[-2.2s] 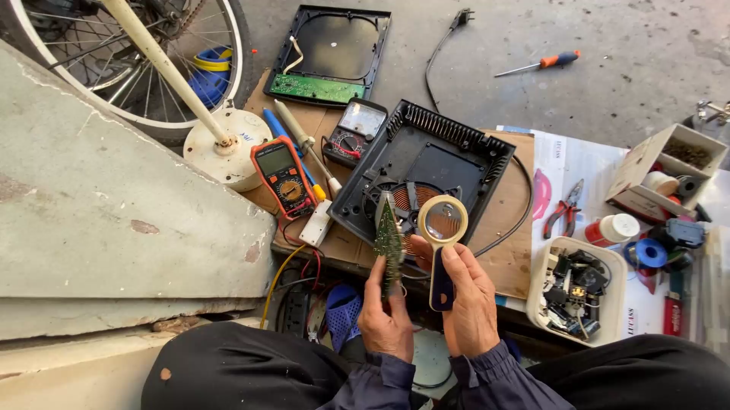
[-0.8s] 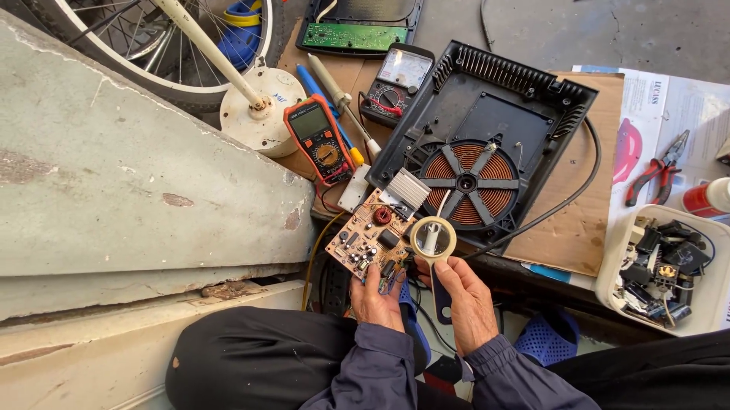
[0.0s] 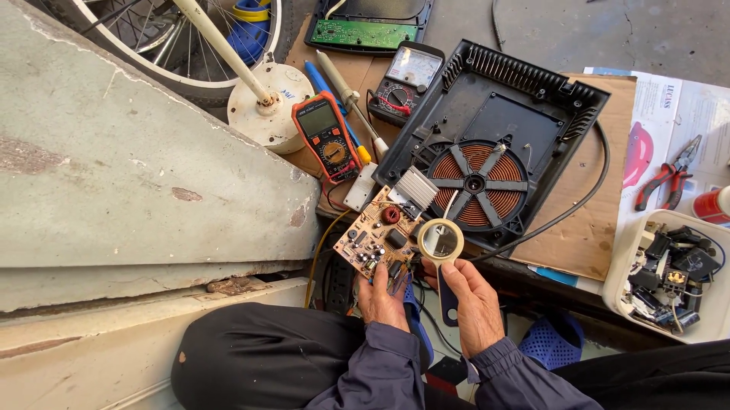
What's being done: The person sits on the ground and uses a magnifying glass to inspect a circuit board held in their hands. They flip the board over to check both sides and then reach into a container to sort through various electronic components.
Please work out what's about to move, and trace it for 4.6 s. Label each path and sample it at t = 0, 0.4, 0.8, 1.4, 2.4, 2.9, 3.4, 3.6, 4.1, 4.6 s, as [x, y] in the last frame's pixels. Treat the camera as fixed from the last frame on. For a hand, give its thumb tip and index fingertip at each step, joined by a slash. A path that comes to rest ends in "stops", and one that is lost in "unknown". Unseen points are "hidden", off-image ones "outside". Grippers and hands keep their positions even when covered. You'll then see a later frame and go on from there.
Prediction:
circuit board with heatsink: [386, 230] [386, 230] [383, 232] [386, 232] [397, 237] [390, 238] [427, 250] [438, 246] stops
magnifying glass: [441, 260] [440, 260] [438, 261] [438, 262] [481, 268] [513, 263] [500, 298] [490, 300] [455, 317] [453, 317]
left hand: [378, 270]/[360, 264] [380, 268]/[356, 270] [379, 267]/[359, 265] [346, 262]/[345, 265] [385, 250]/[382, 274] [379, 267]/[378, 267] [414, 274]/[421, 269] [431, 274]/[426, 297] [425, 275]/[438, 283] [420, 279]/[424, 279]
right hand: [445, 264]/[431, 257] [444, 265]/[430, 257] [441, 265]/[427, 259] [442, 267]/[427, 262] [487, 270]/[473, 260] [521, 269]/[505, 256] [504, 304]/[484, 292] [497, 306]/[474, 298] [462, 319]/[448, 303] [457, 322]/[446, 302]

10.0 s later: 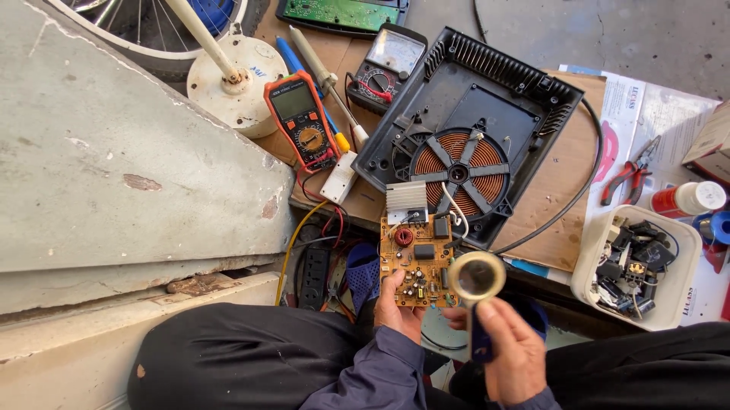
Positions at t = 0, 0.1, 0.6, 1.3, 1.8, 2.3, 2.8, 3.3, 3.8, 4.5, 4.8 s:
magnifying glass: [477, 300] [503, 290] [503, 292] [499, 291] stops
left hand: [397, 276]/[391, 268] [397, 276]/[391, 269] [398, 276]/[392, 270] [406, 275]/[391, 265] [411, 274]/[396, 263] stops
right hand: [483, 306]/[464, 297] [512, 296]/[492, 286] [505, 294]/[488, 290] [494, 292]/[484, 296] stops

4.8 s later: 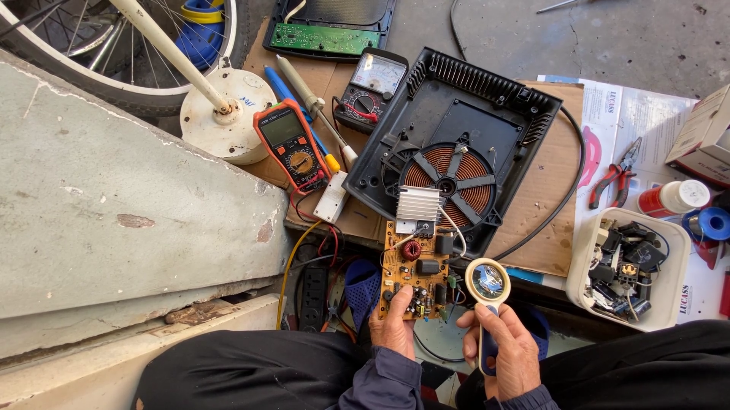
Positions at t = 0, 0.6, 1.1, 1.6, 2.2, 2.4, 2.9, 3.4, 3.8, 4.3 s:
magnifying glass: [487, 303] [485, 303] [491, 303] [502, 301] [503, 300] [505, 301] [509, 301] [504, 299] stops
right hand: [482, 304]/[472, 305] [479, 304]/[471, 307] [485, 304]/[476, 302] [496, 301]/[490, 297] [495, 301]/[487, 301] [497, 300]/[489, 304] [502, 301]/[493, 291] [500, 300]/[489, 290] stops

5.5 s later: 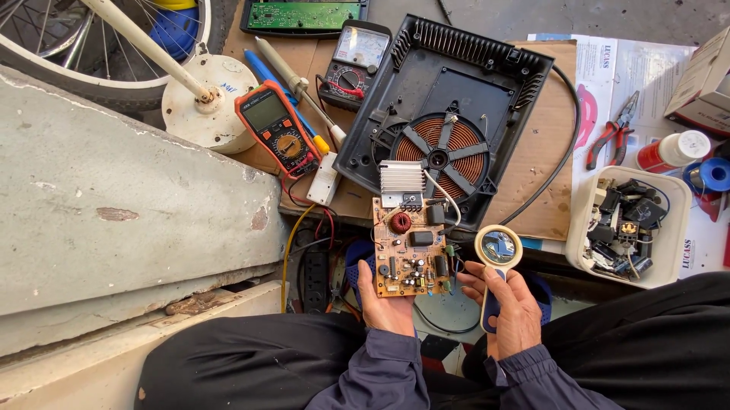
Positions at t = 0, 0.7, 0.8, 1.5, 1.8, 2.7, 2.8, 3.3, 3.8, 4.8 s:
circuit board with heatsink: [408, 233] [407, 234] [407, 235] [404, 237] [404, 237] [402, 243] [402, 244] [403, 244] stops
magnifying glass: [496, 269] [494, 269] [493, 269] [492, 268] [491, 268] [486, 270] [486, 270] [484, 271] stops
left hand: [362, 272]/[379, 250] [365, 271]/[378, 255] [365, 272]/[376, 256] [364, 272]/[381, 253] [363, 272]/[382, 257] [366, 277]/[373, 282] [365, 277]/[372, 283] [367, 276]/[374, 282] [368, 278]/[375, 284] [369, 276]/[382, 292]
right hand: [490, 270]/[483, 258] [488, 272]/[483, 256] [488, 271]/[482, 257] [487, 272]/[482, 255] [486, 272]/[481, 255] [480, 273]/[473, 263] [479, 273]/[473, 263] [478, 273]/[472, 264] stops

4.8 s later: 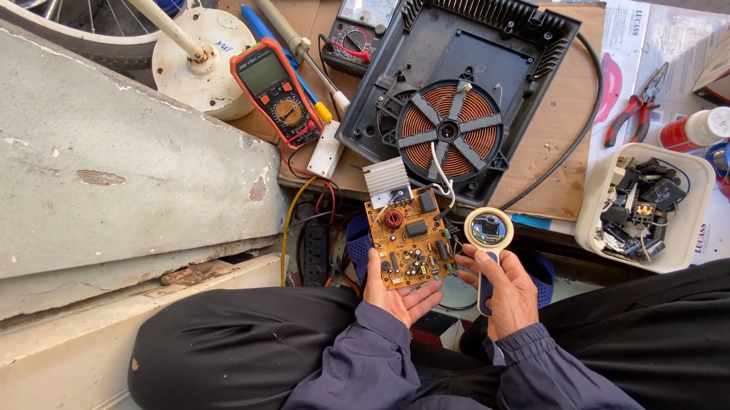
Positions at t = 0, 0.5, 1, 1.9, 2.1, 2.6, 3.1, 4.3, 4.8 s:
left hand: [371, 252]/[383, 268] [374, 253]/[381, 265] [373, 252]/[388, 265] [373, 252]/[389, 264] [373, 252]/[391, 263] [373, 252]/[392, 262] [374, 255]/[372, 253] [365, 240]/[368, 240] [369, 236]/[375, 233]

